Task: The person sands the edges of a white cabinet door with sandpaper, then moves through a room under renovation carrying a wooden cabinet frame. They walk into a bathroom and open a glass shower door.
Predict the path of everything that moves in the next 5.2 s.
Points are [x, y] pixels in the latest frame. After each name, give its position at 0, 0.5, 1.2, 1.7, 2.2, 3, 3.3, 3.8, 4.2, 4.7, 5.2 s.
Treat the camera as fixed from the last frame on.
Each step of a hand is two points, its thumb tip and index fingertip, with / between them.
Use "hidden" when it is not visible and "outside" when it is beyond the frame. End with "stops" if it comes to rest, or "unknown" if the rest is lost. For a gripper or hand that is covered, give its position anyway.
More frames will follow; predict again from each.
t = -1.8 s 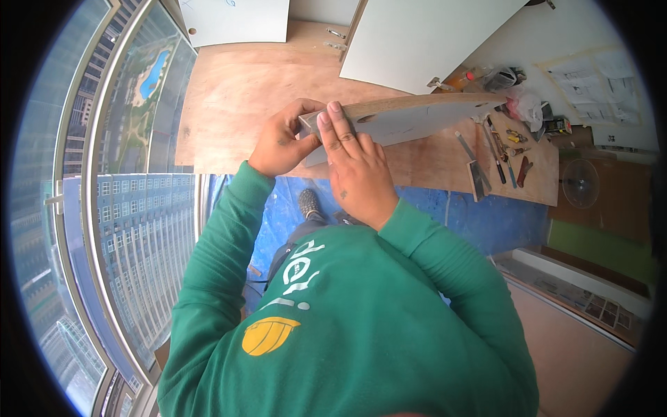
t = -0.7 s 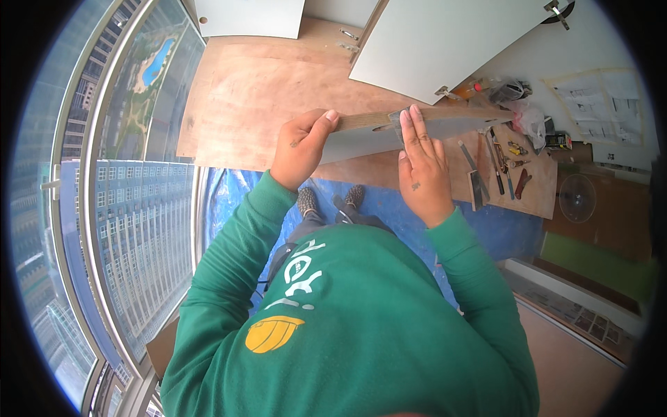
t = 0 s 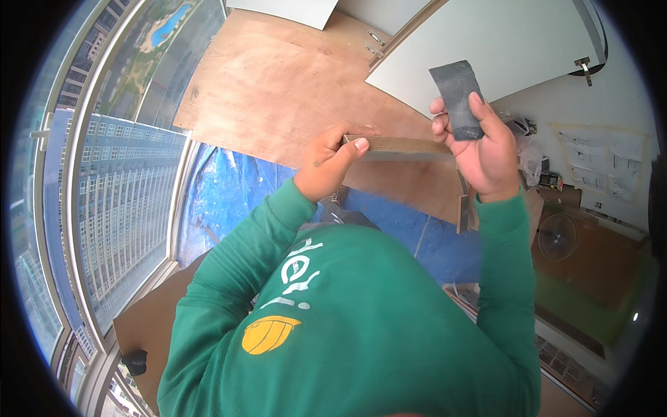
white cabinet door with hinge holes: [409, 152] [411, 150] [420, 164] [419, 160] [414, 158] [402, 158] [402, 160] [405, 164] [402, 163] stops
dark gray sandpaper piece: [456, 99] [443, 59] [369, 99] [364, 94] [367, 95] [351, 89] [351, 94] [350, 113] [357, 105] [374, 105] [371, 91]
left hand: [358, 140]/[373, 142] [348, 131]/[361, 124] [371, 111]/[364, 113] [365, 113]/[360, 110] [365, 111]/[362, 112] [323, 120]/[344, 116] [316, 130]/[343, 121] [361, 135]/[345, 117] [362, 132]/[345, 112] [358, 120]/[347, 105] [359, 117]/[353, 104]
right hand: [480, 95]/[447, 83] [443, 71]/[425, 47] [394, 112]/[359, 88] [389, 88]/[376, 112] [383, 88]/[350, 90] [378, 88]/[344, 83] [376, 91]/[346, 87] [370, 119]/[344, 98] [368, 105]/[346, 95] [379, 124]/[348, 96] [385, 106]/[371, 89]

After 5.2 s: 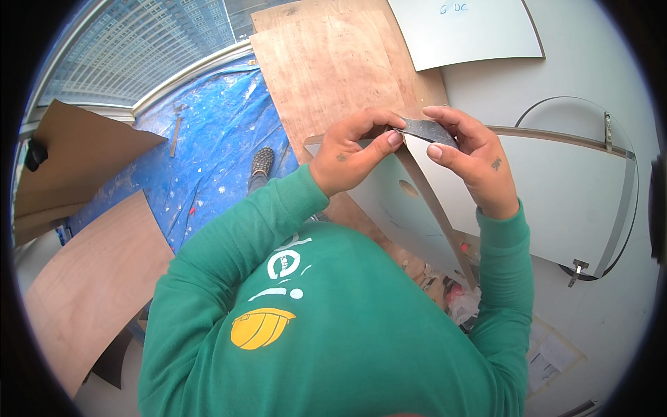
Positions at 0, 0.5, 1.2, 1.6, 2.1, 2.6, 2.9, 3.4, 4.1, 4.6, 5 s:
white cabinet door with hinge holes: [396, 205] [395, 205] [390, 204] [392, 201] [389, 197] stops
dark gray sandpaper piece: [428, 131] [427, 144] [432, 155] [411, 131] [405, 131] [403, 106] [407, 103] [412, 118] [411, 103] [410, 131] [405, 110]
left hand: [398, 141]/[403, 127] [394, 142]/[402, 133] [387, 129]/[399, 121] [384, 128]/[397, 123] [388, 127]/[401, 123] [390, 127]/[402, 122] [391, 127]/[402, 124] [391, 129]/[401, 126] stops
right hand: [429, 151]/[428, 130] [431, 167]/[430, 143] [427, 139]/[434, 146] [408, 139]/[417, 145] [404, 134]/[410, 136] [403, 116]/[412, 123] [406, 111]/[414, 119] [409, 117]/[415, 123] [406, 114]/[412, 121] [405, 128]/[413, 136] [404, 115]/[411, 126]

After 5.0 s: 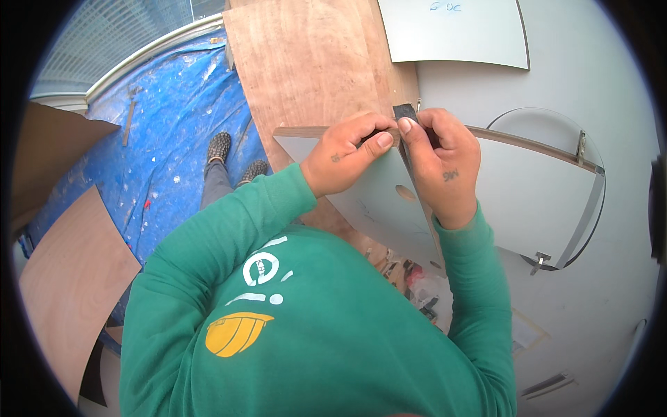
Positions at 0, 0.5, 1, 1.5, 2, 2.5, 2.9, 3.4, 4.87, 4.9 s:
white cabinet door with hinge holes: [380, 203] [395, 214] [415, 237] [424, 257] [429, 282] [444, 290] [444, 264] [439, 242] [415, 262] [415, 262]
dark gray sandpaper piece: [405, 116] [482, 193] [480, 259] [430, 296] [368, 272] [374, 253] [376, 269] [371, 269] stops
left hand: [389, 140]/[396, 135] [394, 128]/[384, 145] [367, 116]/[369, 128] [362, 87]/[347, 111] [384, 222]/[394, 208] [425, 221]/[430, 212] [441, 190]/[444, 177] [456, 163]/[470, 162] [297, 309]/[296, 303] [302, 308]/[302, 302]
right hand: [410, 125]/[416, 136] [486, 171]/[482, 177] [486, 244]/[481, 248] [435, 288]/[429, 289] [369, 265]/[364, 265] [368, 251]/[374, 254] [359, 267]/[370, 272] [322, 285]/[330, 288] [243, 360]/[237, 357] [249, 363]/[241, 361]

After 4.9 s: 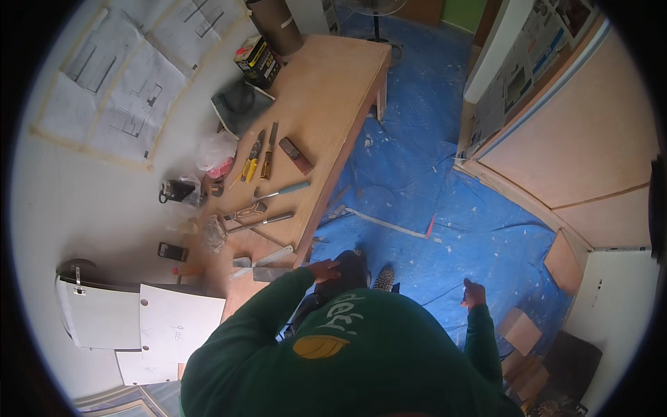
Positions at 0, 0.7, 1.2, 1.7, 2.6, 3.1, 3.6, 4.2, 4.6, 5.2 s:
left hand: [335, 277]/[337, 267] [362, 125]/[351, 135] [383, 67]/[377, 73] [407, 20]/[405, 23] outside outside outside outside/[343, 3] outside/[331, 1] [318, 0]/[318, 4]
right hand: [459, 281]/[456, 295] [481, 216]/[485, 224] [463, 104]/[468, 112] [467, 45]/[471, 49] [473, 19]/[474, 22] [463, 13]/[467, 17] outside outside outside outside

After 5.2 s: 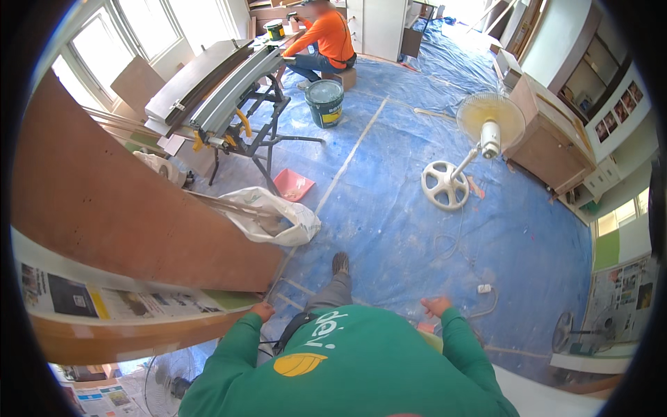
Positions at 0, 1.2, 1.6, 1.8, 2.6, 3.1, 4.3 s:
left hand: [274, 309]/[270, 308] [289, 187]/[284, 198] [306, 201]/[304, 213] [300, 182]/[298, 195] [286, 167]/[285, 179] [292, 164]/[294, 167] [358, 110]/[358, 110]
right hand: [422, 301]/[425, 311] [417, 169]/[420, 169] [386, 95]/[391, 98] [391, 111]/[393, 112] [384, 109]/[387, 111] [399, 136]/[400, 139] [431, 194]/[429, 204]

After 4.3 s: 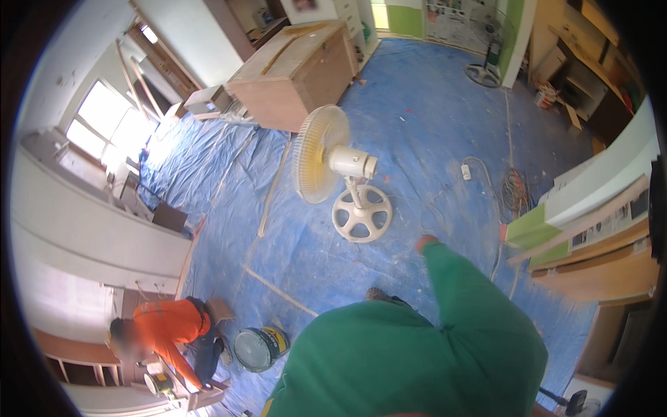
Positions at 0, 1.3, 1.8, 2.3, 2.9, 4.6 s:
left hand: [301, 341]/[297, 338] [334, 265]/[335, 267] [381, 221]/[382, 224] [399, 176]/[400, 180] [410, 106]/[410, 110] [385, 64]/[383, 70]
right hand: [400, 253]/[407, 254] [424, 244]/[426, 248] [472, 286]/[475, 293] [507, 232]/[507, 240] [503, 167]/[506, 176] [463, 65]/[463, 65]

